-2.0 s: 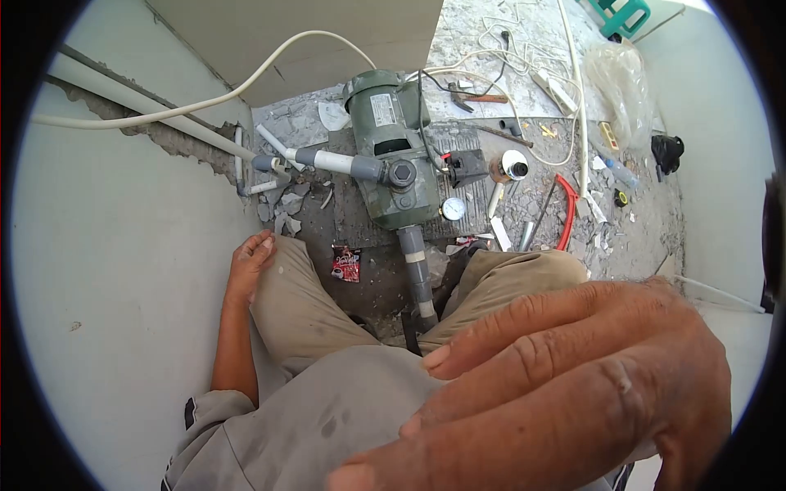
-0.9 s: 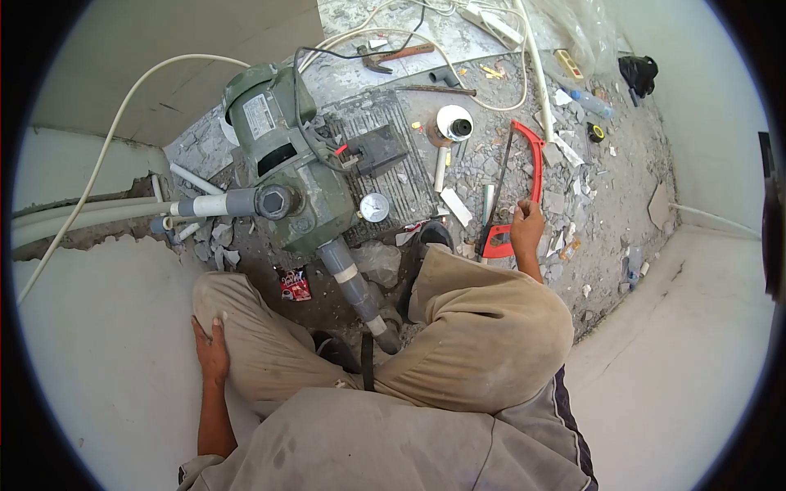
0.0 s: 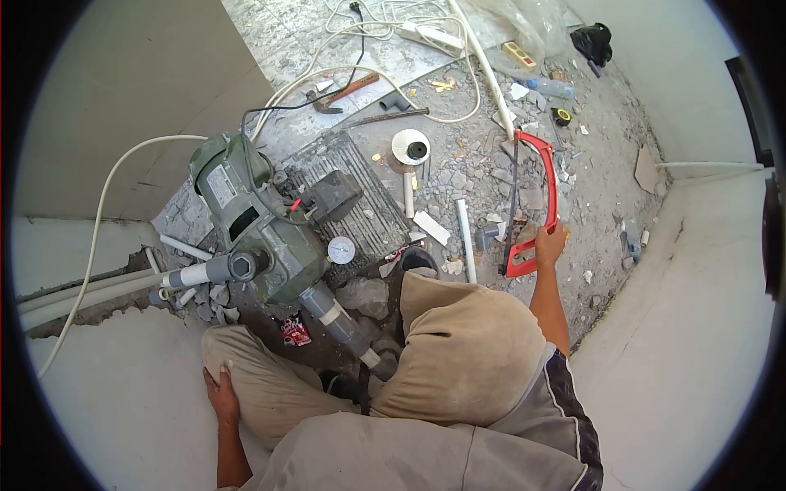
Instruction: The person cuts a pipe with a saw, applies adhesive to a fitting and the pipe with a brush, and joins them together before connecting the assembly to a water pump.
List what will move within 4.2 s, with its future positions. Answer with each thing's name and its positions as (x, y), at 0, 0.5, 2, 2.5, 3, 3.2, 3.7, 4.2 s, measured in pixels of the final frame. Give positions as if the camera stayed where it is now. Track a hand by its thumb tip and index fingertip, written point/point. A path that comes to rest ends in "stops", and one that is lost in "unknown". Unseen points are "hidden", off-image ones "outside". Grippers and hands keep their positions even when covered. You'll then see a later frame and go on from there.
red hacksaw: (536, 203) (551, 206) stops
grey PVC elbow fitting: (488, 237) hidden (375, 204) (360, 137) (359, 120) (364, 116) (370, 119) (370, 124)
black glue cap with brush: (416, 150) (416, 150) (429, 149) (450, 160) (471, 149) (475, 138) (450, 132) (452, 133)
left hand: (221, 368)/(206, 366) (261, 373)/(256, 357) (366, 217)/(359, 188) (366, 144)/(359, 120) (364, 113)/(359, 99) (372, 108)/(370, 92) (387, 113)/(388, 84) (376, 110)/(384, 115)
right hand: (542, 227)/(556, 224) (478, 234)/(490, 223) (421, 156)/(430, 141) (441, 160)/(451, 160) (468, 146)/(470, 143) (474, 138)/(476, 124) (456, 154)/(459, 108) (448, 152)/(469, 109)

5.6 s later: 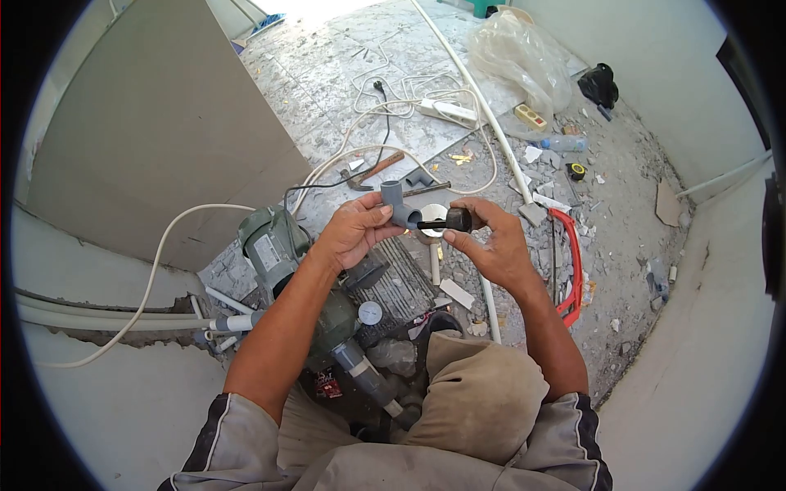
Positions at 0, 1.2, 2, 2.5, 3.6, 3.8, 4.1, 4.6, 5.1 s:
grey PVC elbow fitting: (398, 207) (377, 227) (374, 227) (374, 227) (358, 238) (349, 238) (346, 241) (282, 273) (175, 338)
black glue cap with brush: (454, 220) (424, 239) (425, 249) (416, 247) (456, 234) (466, 221) (456, 213) (466, 214) (466, 209)
left hand: (389, 207)/(400, 198) (367, 226)/(378, 215) (361, 227)/(374, 225) (362, 227)/(376, 225) (347, 236)/(357, 224) (339, 238)/(349, 219) (336, 243)/(345, 224) (278, 285)/(276, 259) (175, 345)/(167, 328)
right hand: (451, 239)/(457, 205) (423, 256)/(429, 221) (432, 261)/(424, 229) (424, 261)/(413, 229) (452, 251)/(462, 222) (457, 231)/(468, 208) (450, 221)/(461, 203) (456, 219)/(465, 204) (457, 215)/(466, 202)

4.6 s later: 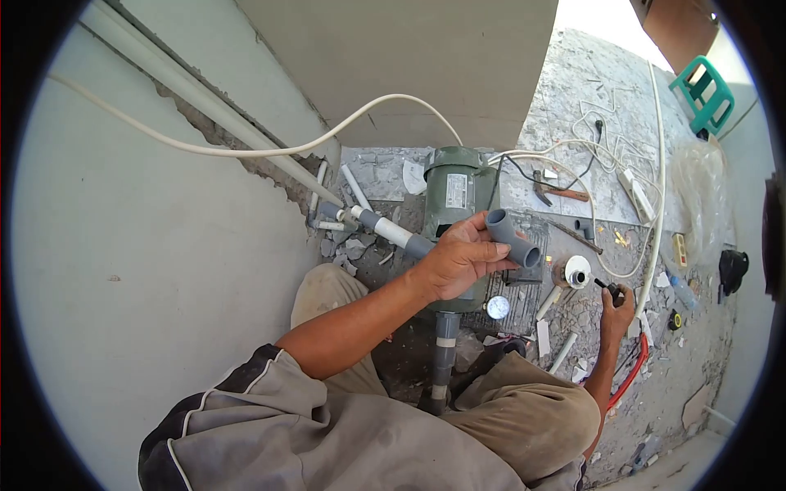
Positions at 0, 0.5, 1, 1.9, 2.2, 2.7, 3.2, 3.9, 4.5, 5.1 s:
grey PVC elbow fitting: (511, 239) (331, 203) (337, 209) (334, 234) (303, 227) (291, 227) (341, 242) (370, 270) (377, 268) (420, 273)
black glue cap with brush: (614, 293) (616, 289) (621, 296) (621, 294) (621, 285) (617, 278) (625, 259) (622, 268) (625, 286) (586, 279)
left hand: (503, 246)/(510, 222) (327, 209)/(327, 186) (326, 215)/(336, 195) (328, 240)/(335, 212) (296, 233)/(301, 209) (285, 233)/(289, 210) (332, 246)/(337, 217) (364, 277)/(372, 250) (373, 274)/(382, 244) (418, 283)/(424, 251)
right hand: (607, 291)/(619, 285) (609, 288)/(619, 285) (611, 293)/(622, 290) (614, 291)/(621, 287) (615, 283)/(621, 279) (612, 277)/(618, 273) (628, 265)/(632, 250) (626, 276)/(629, 262) (620, 286)/(628, 282) (583, 283)/(594, 276)

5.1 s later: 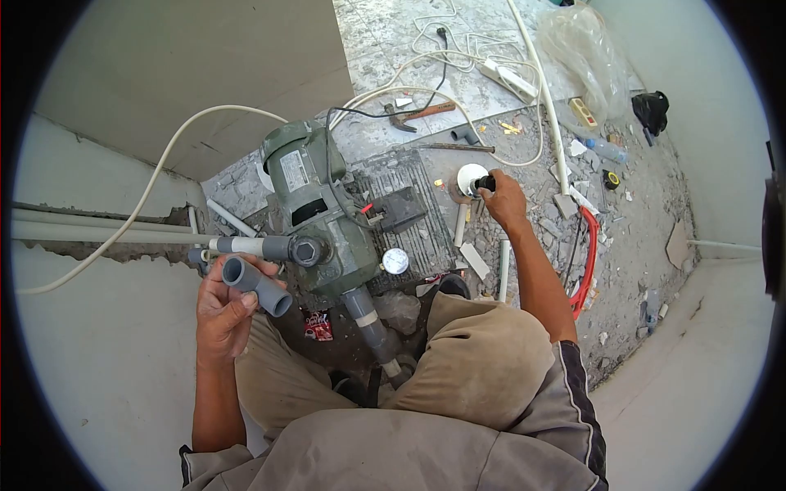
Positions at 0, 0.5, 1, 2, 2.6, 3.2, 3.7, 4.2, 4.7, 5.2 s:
grey PVC elbow fitting: (255, 285) (291, 278) (370, 262) (466, 247) (442, 263) (380, 304) (259, 324) (201, 348) (190, 354) (194, 343)
short white PVC pipe with blue print: (505, 270) (505, 270) (505, 276) (477, 234) (461, 231) (325, 295) (178, 337) (143, 322) (173, 210) (205, 208)
left hand: (253, 297)/(252, 259) (289, 290)/(287, 248) (369, 269)/(367, 236) (478, 240)/(479, 239) (454, 257)/(457, 249) (391, 304)/(396, 285) (249, 318)/(258, 283) (187, 341)/(193, 322) (179, 350)/(185, 336) (186, 339)/(192, 328)
right hand: (481, 190)/(491, 177) (493, 192)/(503, 185) (498, 260)/(511, 256) (509, 195)/(503, 196) (470, 190)/(483, 183) (504, 185)/(506, 186) (307, 218)/(329, 216) (158, 281)/(173, 276) (195, 205)/(195, 184) (224, 204)/(228, 201)

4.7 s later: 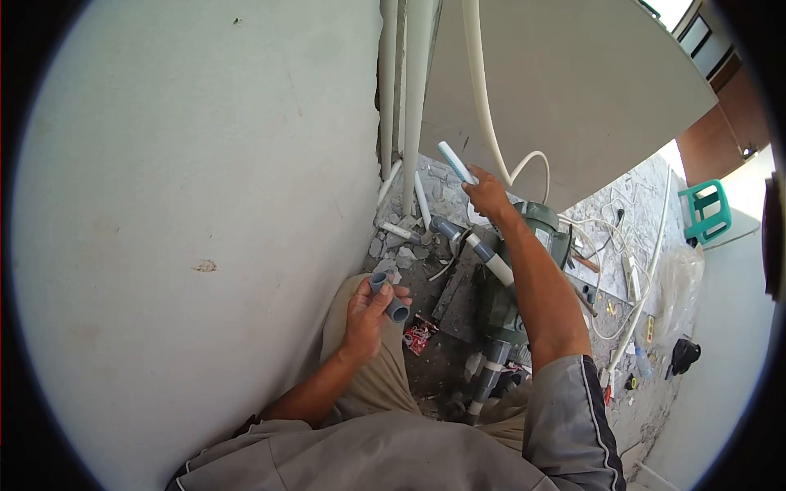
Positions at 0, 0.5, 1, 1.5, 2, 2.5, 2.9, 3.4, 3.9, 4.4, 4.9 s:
grey PVC elbow fitting: (388, 298) (386, 288) (383, 286) (416, 300) (623, 321) (597, 355) (594, 356) (597, 356) (597, 358) (587, 369) (597, 359)
black glue cap with brush: hidden hidden hidden hidden hidden (585, 329) (596, 345) (610, 363) (618, 370) (631, 365) (611, 373)
short white PVC pipe with blue print: (472, 183) (455, 196) (449, 195) (493, 214) (624, 320) (596, 351) (592, 353) (589, 358) (591, 359) (586, 356) (593, 363)
left hand: (384, 286)/(392, 278) (384, 278)/(391, 274) (380, 276)/(386, 271) (418, 293)/(424, 283) (632, 307)/(634, 302) (609, 355)/(600, 353) (606, 355)/(598, 355) (609, 351)/(601, 358) (609, 355)/(601, 360) (593, 375)/(588, 360) (608, 353)/(603, 365)
right hand: (465, 189)/(470, 173) (450, 198)/(452, 199) (442, 201)/(449, 200) (496, 229)/(500, 214) (619, 348)/(611, 338) (581, 329)/(586, 331) (599, 341)/(602, 340) (621, 366)/(612, 364) (628, 371)/(622, 368) (631, 362)/(636, 363) (620, 375)/(615, 371)

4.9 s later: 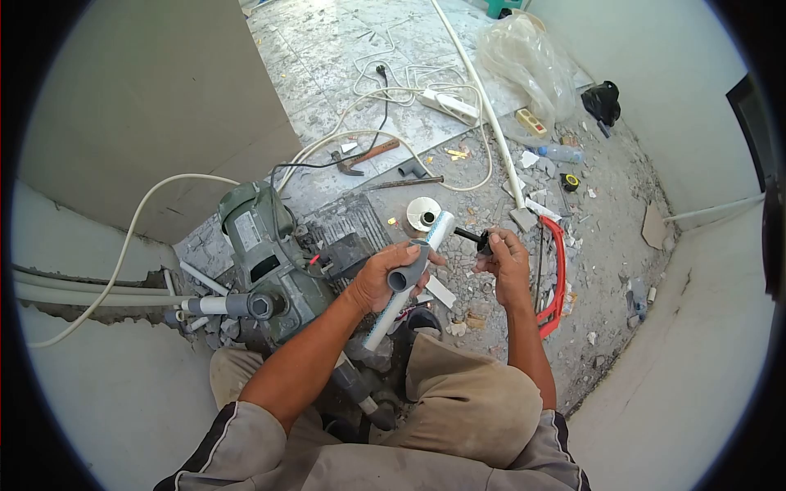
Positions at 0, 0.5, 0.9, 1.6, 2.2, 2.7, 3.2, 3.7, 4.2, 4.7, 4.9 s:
grey PVC elbow fitting: (409, 270) (412, 280) (437, 281) (429, 283) (429, 290) (369, 275) (357, 255) (324, 204) (198, 243) (191, 272) (194, 277)
black glue cap with brush: (483, 241) (487, 247) (501, 239) (486, 248) (487, 238) (448, 217) (428, 217) stops
short white PVC pipe with blue print: (409, 280) (411, 285) (403, 272) (392, 275) (402, 288) (366, 282) (360, 258) (423, 202) (343, 286) (290, 305) (290, 309)
left hand: (414, 251)/(436, 262) (420, 263)/(441, 274) (445, 301)/(435, 271) (433, 300)/(429, 274) (438, 287)/(437, 281) (365, 255)/(391, 251) (344, 233)/(375, 223) (286, 185)/(324, 177) (188, 231)/(193, 221) (188, 265)/(187, 256) (195, 272)/(187, 261)
right hand: (494, 235)/(486, 234) (506, 239)/(490, 239) (495, 242)/(505, 229) (481, 260)/(483, 235) (488, 250)/(492, 225) (443, 224)/(450, 209) (408, 252)/(404, 236) (429, 237)/(428, 192) (379, 324)/(367, 275) (349, 340)/(319, 294) (348, 347)/(321, 297)

